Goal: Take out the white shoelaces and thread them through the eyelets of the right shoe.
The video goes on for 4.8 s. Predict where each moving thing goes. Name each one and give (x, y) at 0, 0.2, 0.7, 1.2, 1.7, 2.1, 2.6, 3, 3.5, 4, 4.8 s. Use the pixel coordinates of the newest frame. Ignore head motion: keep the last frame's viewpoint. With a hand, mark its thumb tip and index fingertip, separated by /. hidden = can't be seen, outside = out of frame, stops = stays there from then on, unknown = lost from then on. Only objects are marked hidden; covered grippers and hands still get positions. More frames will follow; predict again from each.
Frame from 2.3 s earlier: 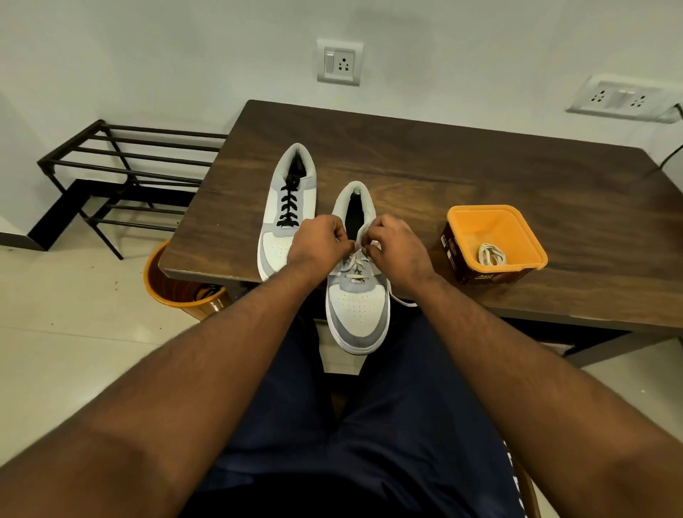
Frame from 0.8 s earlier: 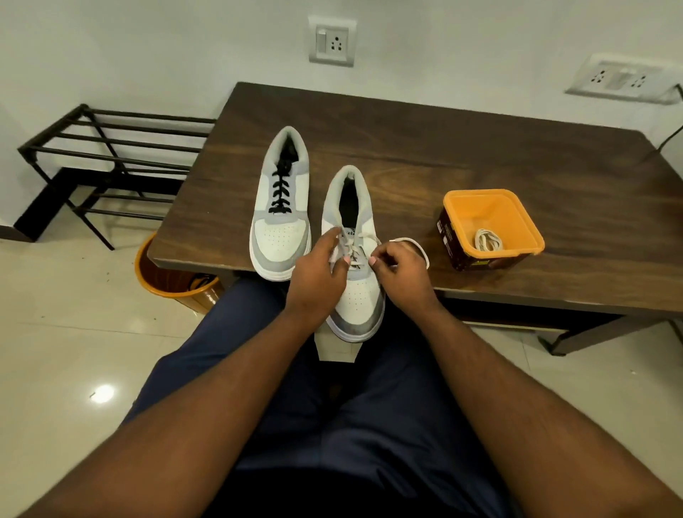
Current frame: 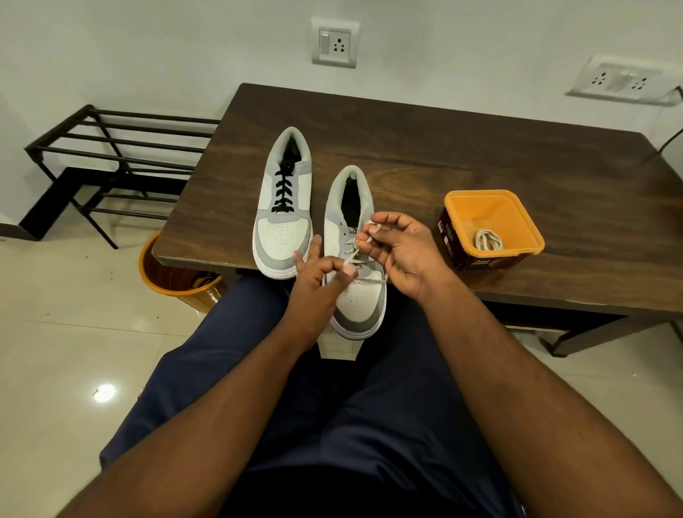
white shoelace: (361, 252) (356, 247) (360, 248) (352, 248) (357, 245) (356, 240) (349, 237) (348, 242) (347, 243) (348, 243) (351, 249)
left hand: (355, 266)/(358, 274) (330, 239)/(330, 249) (327, 254)/(328, 252) (339, 242)/(332, 231) (356, 232)/(348, 218) (350, 216)/(335, 229) (337, 227)/(335, 239) (335, 235)/(338, 232) (334, 243)/(338, 235) (339, 243)/(340, 235) (342, 239)/(343, 237)
right hand: (370, 231)/(371, 222) (386, 240)/(384, 230) (400, 243)/(400, 234) (359, 255)/(357, 228) (351, 249)/(348, 227) (367, 229)/(364, 229) (354, 230)/(351, 213) (352, 232)/(353, 218) (354, 229)/(351, 218) (358, 232)/(346, 229) (350, 230)/(344, 224)

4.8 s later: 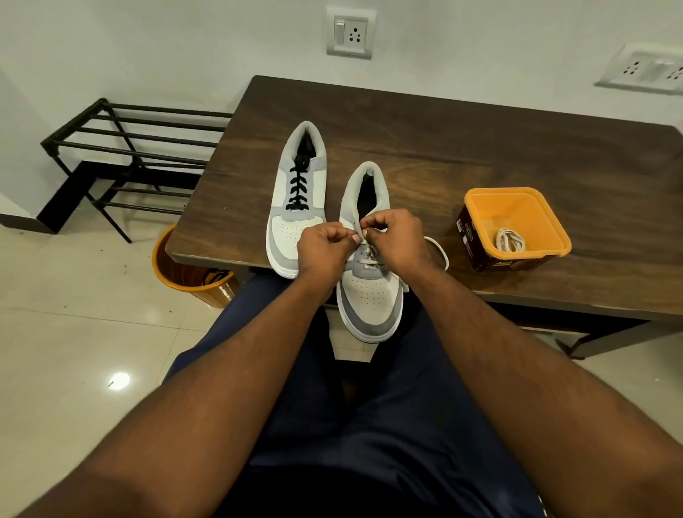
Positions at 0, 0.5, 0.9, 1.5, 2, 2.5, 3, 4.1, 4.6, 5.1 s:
left hand: (358, 239)/(359, 236) (334, 233)/(338, 231) (344, 232)/(351, 208) (352, 238)/(361, 224) (344, 236)/(351, 228) (316, 228)/(326, 209) (359, 233)/(361, 233) (339, 229)/(331, 232) (360, 189)/(360, 179) (372, 251)/(363, 223)
right hand: (367, 229)/(360, 223) (369, 233)/(362, 225) (376, 229)/(361, 210) (376, 233)/(368, 224) (379, 236)/(373, 228) (381, 238)/(376, 229) (382, 239)/(376, 235) (398, 232)/(388, 226) (367, 256)/(354, 255) (375, 246)/(376, 241)

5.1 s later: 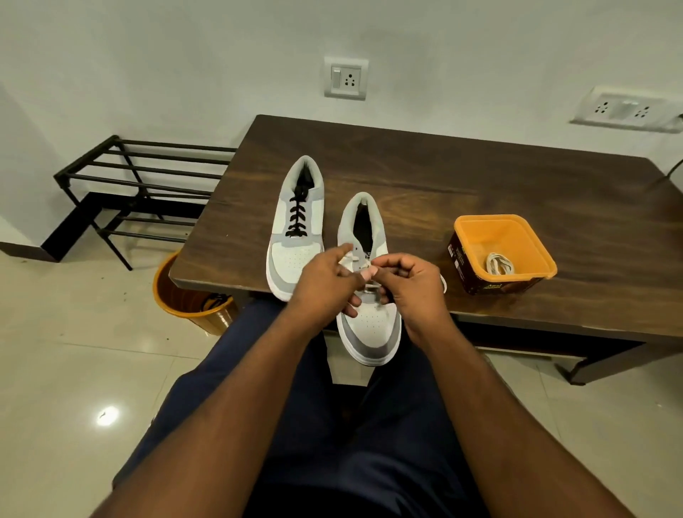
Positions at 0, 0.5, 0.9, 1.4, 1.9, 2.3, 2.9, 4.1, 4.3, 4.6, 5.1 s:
white shoelace: (369, 274) (366, 264) (371, 263) (371, 264) (379, 265) (373, 269) (379, 261) stops
left hand: (367, 274)/(359, 248) (359, 254)/(368, 244) (365, 243)/(372, 245) (365, 237)/(368, 241) (371, 241)/(374, 249) (372, 241)/(376, 250) (377, 250)/(366, 249) (373, 256)/(360, 251) (373, 265)/(358, 249) (370, 269)/(354, 251) (368, 268)/(352, 235)
right hand: (370, 269)/(370, 265) (362, 242)/(366, 260) (385, 205)/(382, 241) (377, 242)/(374, 253) (381, 245)/(375, 258) (382, 253)/(375, 252) (400, 246)/(396, 251) (398, 239)/(395, 234) (378, 251)/(374, 246) (421, 217)/(421, 216) (390, 239)/(387, 240)

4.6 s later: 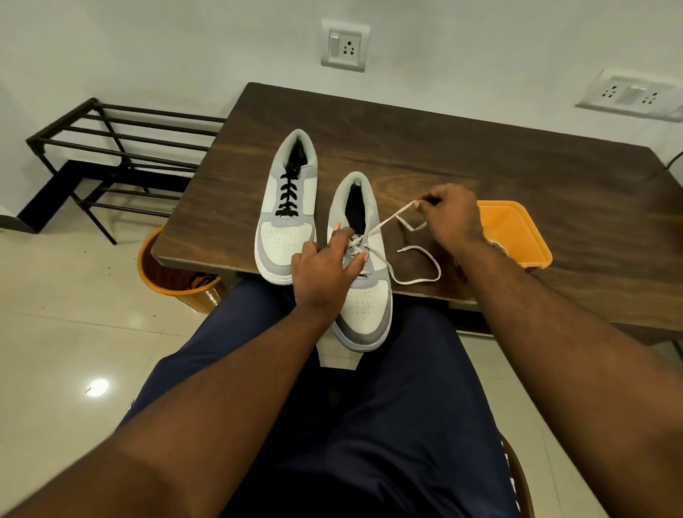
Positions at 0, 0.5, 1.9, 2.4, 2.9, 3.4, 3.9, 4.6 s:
white shoelace: (370, 240) (367, 244) (356, 259) (370, 258) (363, 251) (360, 256) stops
left hand: (363, 253)/(347, 233) (361, 252)/(346, 217) (324, 268)/(318, 253) (326, 248)/(334, 234) (344, 236)/(349, 215) (343, 239)/(342, 226) (345, 240)/(336, 232) (345, 239)/(346, 238)
right hand: (418, 200)/(419, 199) (385, 222)/(382, 223) (360, 307)/(359, 311) (402, 194)/(411, 176) (376, 228)/(368, 219) (362, 225)/(351, 218) (355, 225)/(347, 230) (355, 232)/(347, 233)

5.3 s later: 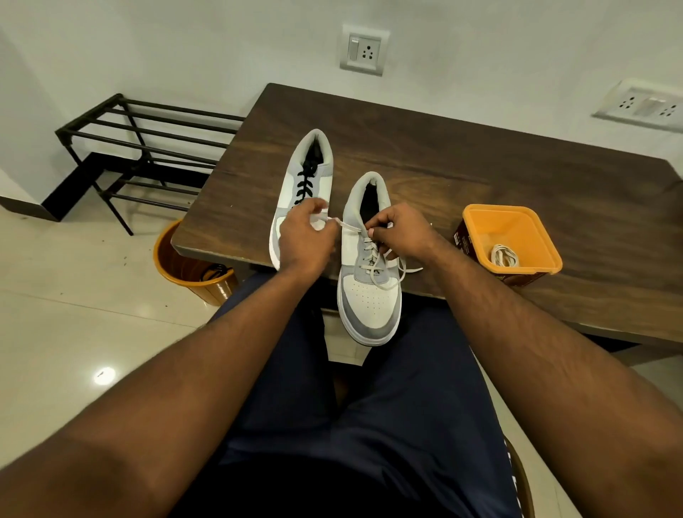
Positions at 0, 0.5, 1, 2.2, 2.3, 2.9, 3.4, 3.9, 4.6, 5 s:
white shoelace: (370, 251) (371, 249) (373, 251) (373, 249) (372, 246) (375, 237) (391, 192) (390, 209) (379, 222) (376, 219)
left hand: (334, 219)/(330, 206) (330, 229)/(337, 233) (359, 233)/(361, 239) (364, 233)/(354, 251) (361, 224)/(356, 247) (336, 173)/(347, 187) (390, 189)/(394, 191) (382, 214)/(386, 191) (380, 182)/(367, 201) (375, 173)/(369, 191)
right hand: (372, 231)/(364, 232) (372, 231)/(367, 232) (385, 233)/(369, 232) (388, 233)/(386, 257) (397, 223)/(389, 243) (406, 200)/(402, 199) (403, 165)/(404, 171) (398, 197)/(406, 216) (388, 161)/(380, 198) (387, 203)/(384, 197)

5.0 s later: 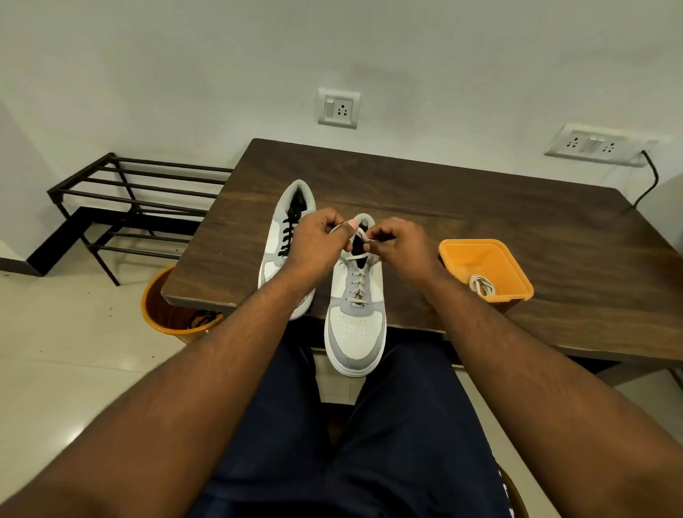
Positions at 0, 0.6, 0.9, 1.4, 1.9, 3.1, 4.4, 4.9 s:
white shoelace: (357, 261) (360, 248) (360, 269) (359, 274) (359, 276) (357, 271) stops
left hand: (353, 220)/(349, 236) (321, 239)/(317, 250) (306, 261)/(307, 239) (340, 266)/(339, 270) (352, 240)/(357, 252) (349, 252)/(350, 236) (347, 242)/(343, 248) (329, 281)/(325, 298)
right hand: (367, 245)/(364, 240) (397, 238)/(398, 225) (401, 285)/(407, 260) (391, 266)/(389, 272) (379, 246)/(380, 258) (361, 264)/(359, 249) (356, 270)/(352, 276) (389, 254)/(388, 247)

